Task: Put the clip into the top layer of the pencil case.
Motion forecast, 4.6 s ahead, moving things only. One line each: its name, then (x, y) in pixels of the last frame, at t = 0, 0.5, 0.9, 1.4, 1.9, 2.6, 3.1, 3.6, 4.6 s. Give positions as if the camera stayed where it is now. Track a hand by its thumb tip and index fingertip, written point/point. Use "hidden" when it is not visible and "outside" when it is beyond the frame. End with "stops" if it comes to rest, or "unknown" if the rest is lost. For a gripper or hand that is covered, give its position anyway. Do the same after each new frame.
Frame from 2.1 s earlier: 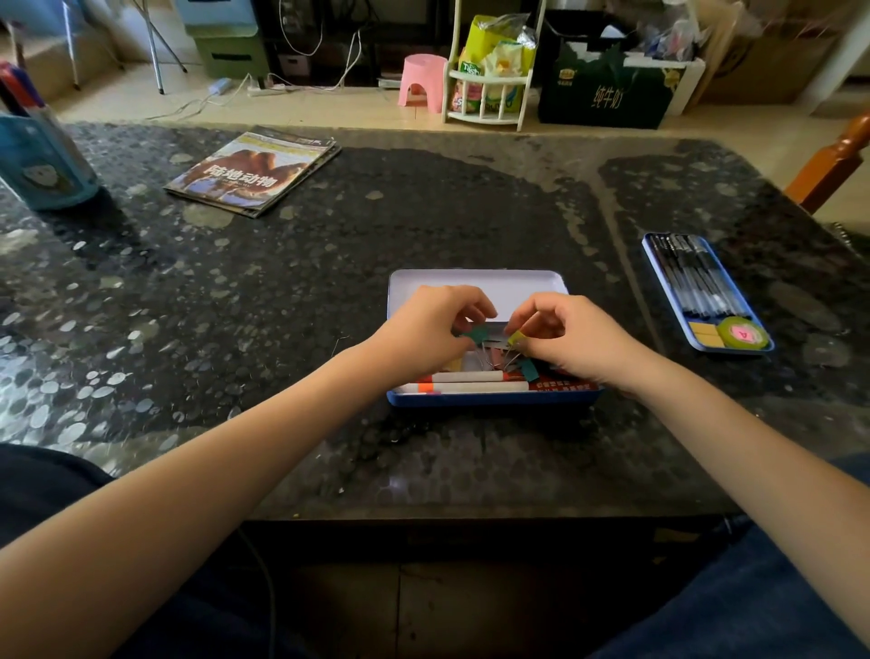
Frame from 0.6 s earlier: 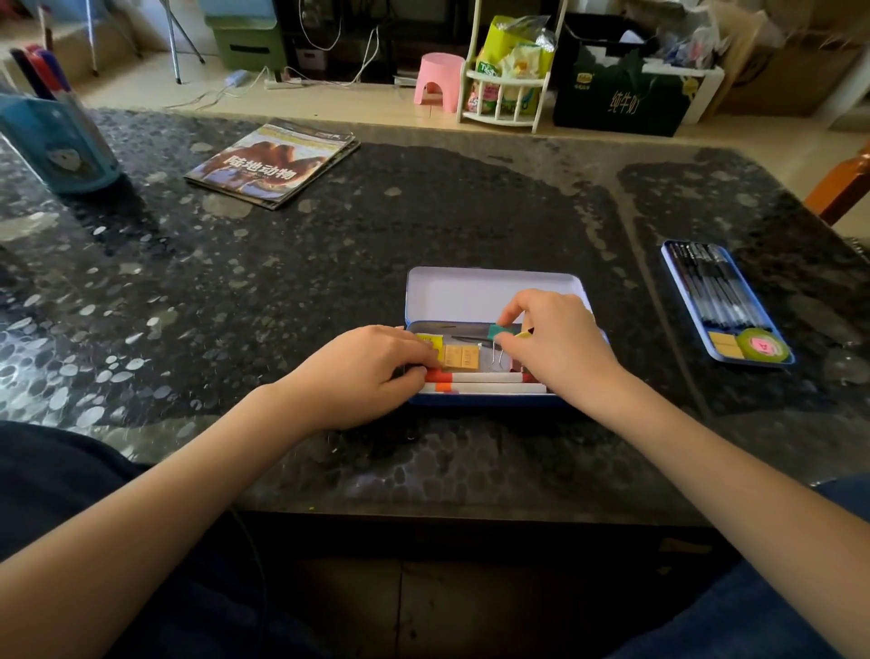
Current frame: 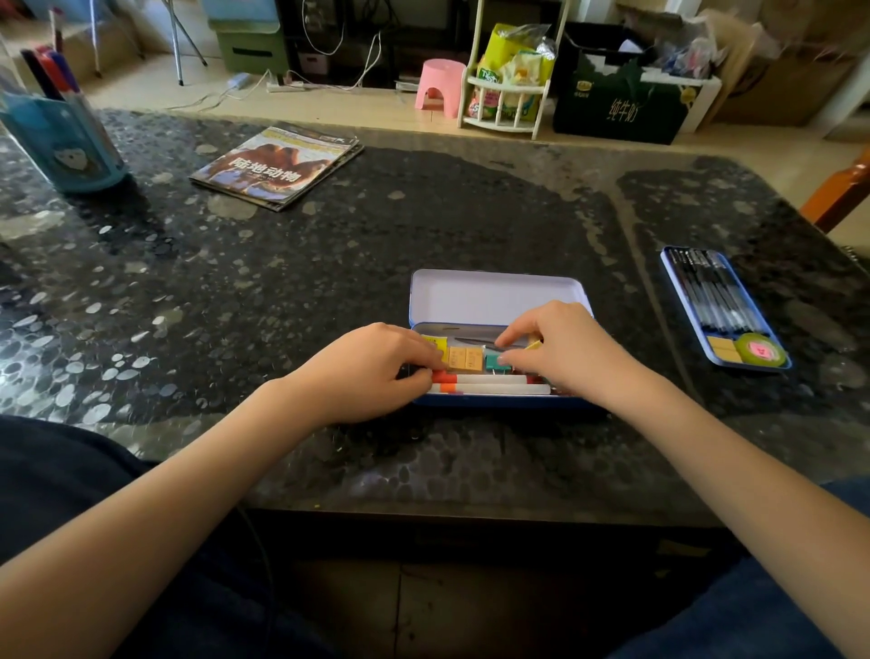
yellow binder clip: (533, 345) (526, 356) (532, 334) (526, 322) (490, 335) (489, 340) (483, 345) (489, 344) (500, 341)
left hand: (431, 370)/(451, 364) (449, 383)/(466, 375) (448, 383)/(467, 371) (473, 356)/(475, 351) (451, 346)/(460, 340) (429, 351)/(454, 351) (431, 351)/(460, 346) (481, 367)/(497, 349) (494, 380)/(510, 348)
right hand: (498, 351)/(494, 343) (499, 360)/(495, 351) (495, 333)/(503, 325) (520, 324)/(523, 311) (485, 337)/(489, 315) (488, 331)/(491, 330) (501, 334)/(493, 321) (538, 350)/(526, 331) (550, 380)/(536, 361)

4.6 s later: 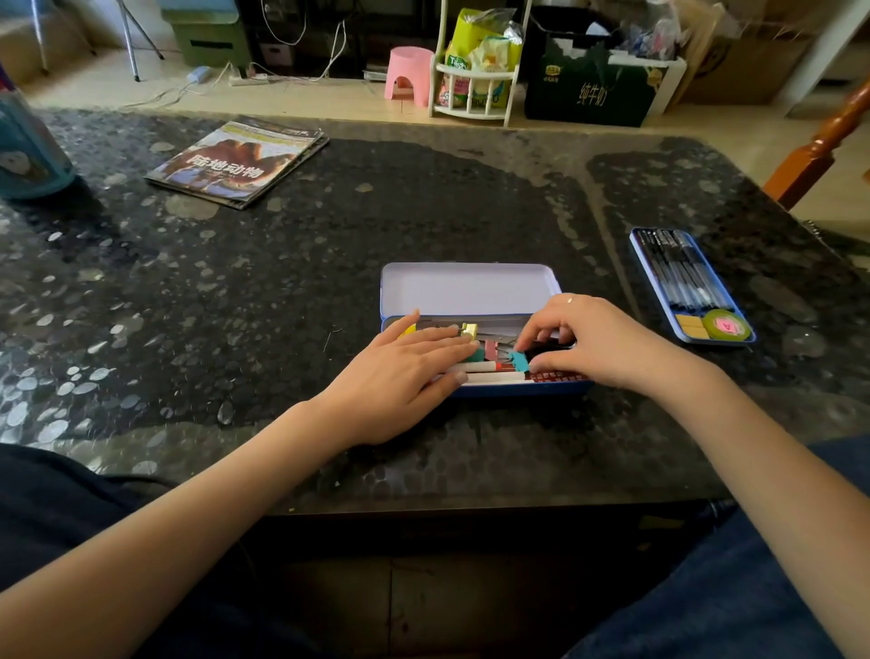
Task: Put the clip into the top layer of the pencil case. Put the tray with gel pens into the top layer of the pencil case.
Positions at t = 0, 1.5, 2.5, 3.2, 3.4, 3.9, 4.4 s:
blue tray with gel pens: (691, 285) (657, 272) (479, 349) (482, 351) (474, 357) (473, 365) (468, 366)
left hand: (465, 370)/(482, 337) (452, 391)/(467, 317) (415, 373)/(403, 301) (407, 385)/(404, 294) (396, 389)/(401, 301) (399, 403)/(398, 311) (381, 366)/(397, 316)
right hand: (523, 367)/(509, 349) (634, 284)/(701, 242) (512, 391)/(481, 304) (520, 384)/(492, 294) (503, 398)/(476, 305) (508, 403)/(478, 317) (485, 342)/(468, 325)

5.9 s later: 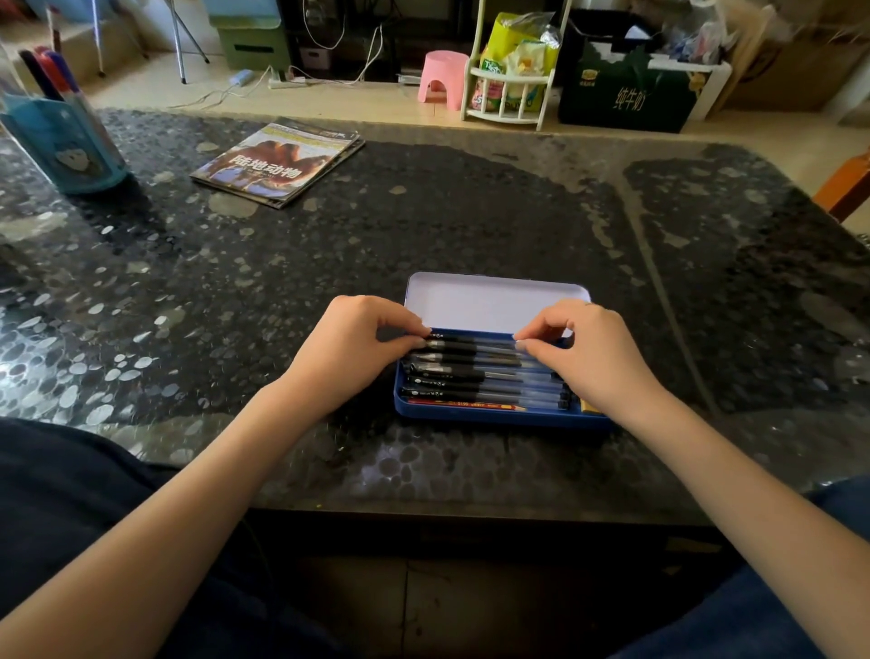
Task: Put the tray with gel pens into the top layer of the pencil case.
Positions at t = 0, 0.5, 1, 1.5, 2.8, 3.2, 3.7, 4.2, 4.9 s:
left hand: (419, 338)/(427, 327) (414, 341)/(409, 338) (419, 339)/(413, 341) (414, 338)/(417, 336) (415, 338)/(417, 335) (408, 334)/(416, 329) (418, 348)/(421, 346) stops
right hand: (518, 340)/(515, 337) (539, 346)/(543, 344) (533, 355)/(542, 350) (531, 351)/(545, 350) (530, 349)/(527, 346) (511, 354)/(509, 352) (503, 354)/(499, 351) (513, 364)/(514, 349) (524, 365)/(516, 360)

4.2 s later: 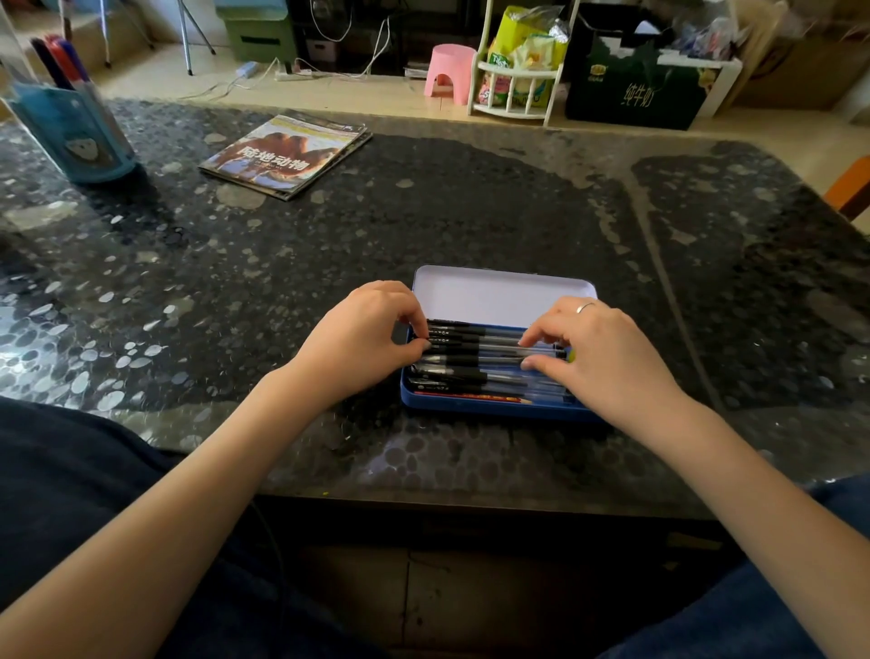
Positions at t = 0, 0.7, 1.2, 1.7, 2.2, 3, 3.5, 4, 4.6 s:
black gel pen: hidden hidden hidden hidden (488, 378) (486, 373) (483, 362) stops
left hand: (425, 341)/(425, 339) (425, 340)/(423, 339) (421, 340)/(427, 340) (425, 352)/(428, 350) (424, 351)/(427, 350) (429, 348)/(425, 349) (423, 341)/(425, 339) (419, 362)/(423, 354) (418, 355)/(413, 350)
right hand: (519, 357)/(520, 342) (530, 358)/(521, 353) (529, 361)/(531, 355) (539, 332)/(536, 332) (541, 333)/(533, 328) (526, 375)/(528, 367) (523, 371)/(515, 366) (522, 367)/(511, 367) (507, 363)/(494, 363)

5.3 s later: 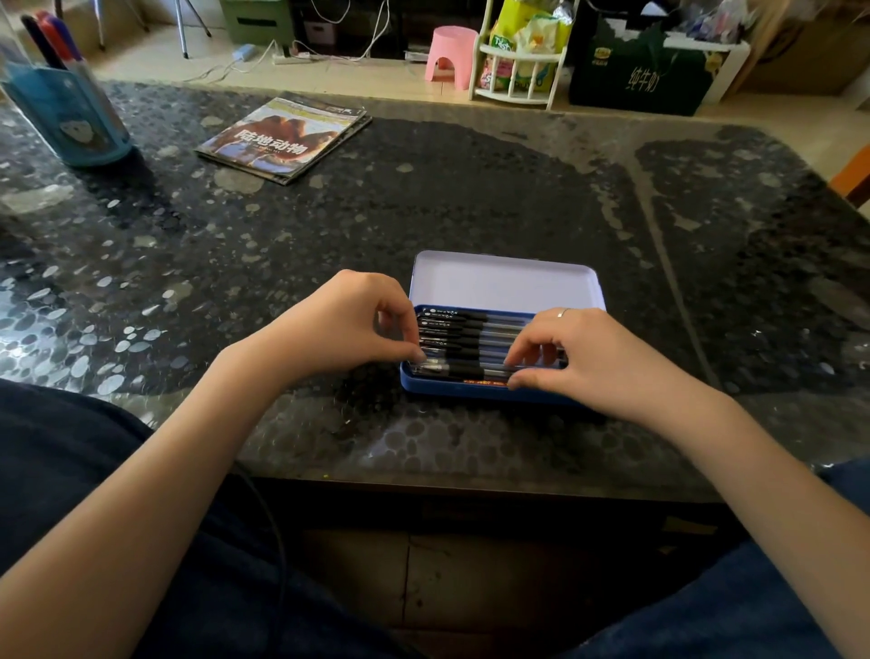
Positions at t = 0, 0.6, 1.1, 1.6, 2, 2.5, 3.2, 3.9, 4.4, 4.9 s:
left hand: (426, 357)/(418, 350) (428, 385)/(421, 364) (423, 361)/(419, 349) (421, 367)/(415, 360) (420, 360)/(412, 359) (419, 358)/(419, 341) (412, 358)/(427, 354) (424, 370)/(422, 351) (422, 369)/(421, 353) (426, 352)/(425, 344)
right hand: (504, 382)/(505, 367) (520, 377)/(508, 368) (517, 375)/(518, 369) (520, 367)/(521, 364) (523, 361)/(520, 362) (513, 356)/(506, 361) (508, 365)/(503, 368) (508, 378)/(521, 370) (520, 380)/(550, 367) (584, 322)/(601, 312)

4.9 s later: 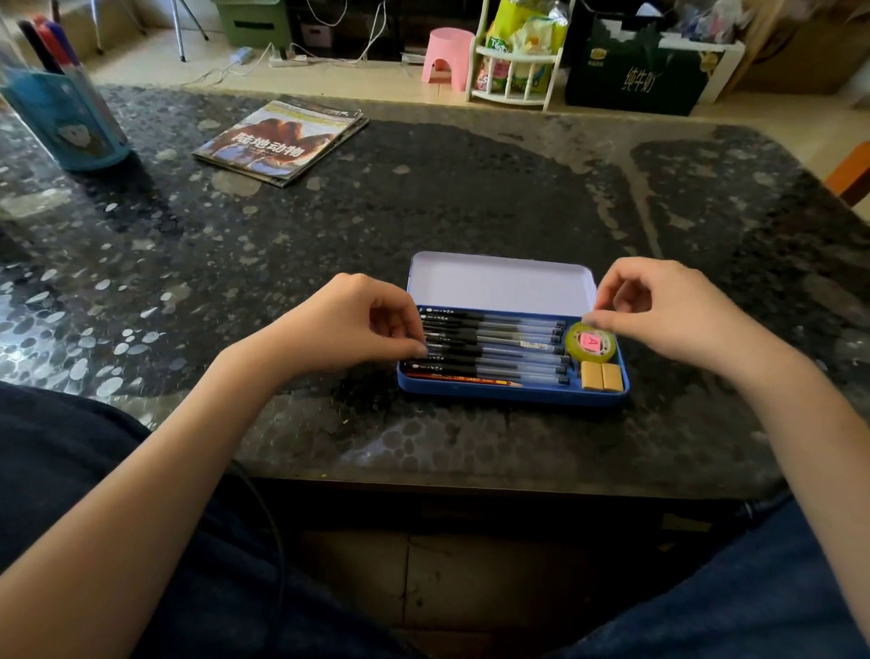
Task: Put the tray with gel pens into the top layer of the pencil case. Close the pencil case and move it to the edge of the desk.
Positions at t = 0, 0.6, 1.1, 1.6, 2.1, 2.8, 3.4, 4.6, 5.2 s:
left hand: (422, 352)/(421, 344) (408, 341)/(424, 333) (413, 333)/(411, 331) (410, 334)/(406, 336) (426, 345)/(432, 336) (425, 340)/(422, 337) (410, 300)/(405, 296) (478, 356)/(478, 291) (450, 365)/(423, 280)
right hand: (578, 321)/(595, 311) (556, 322)/(555, 322) (540, 337)/(543, 340) (546, 340)/(546, 341) (554, 337)/(555, 336) (580, 342)/(594, 322) (588, 291)/(608, 269) (518, 327)/(515, 288) (561, 356)/(575, 290)

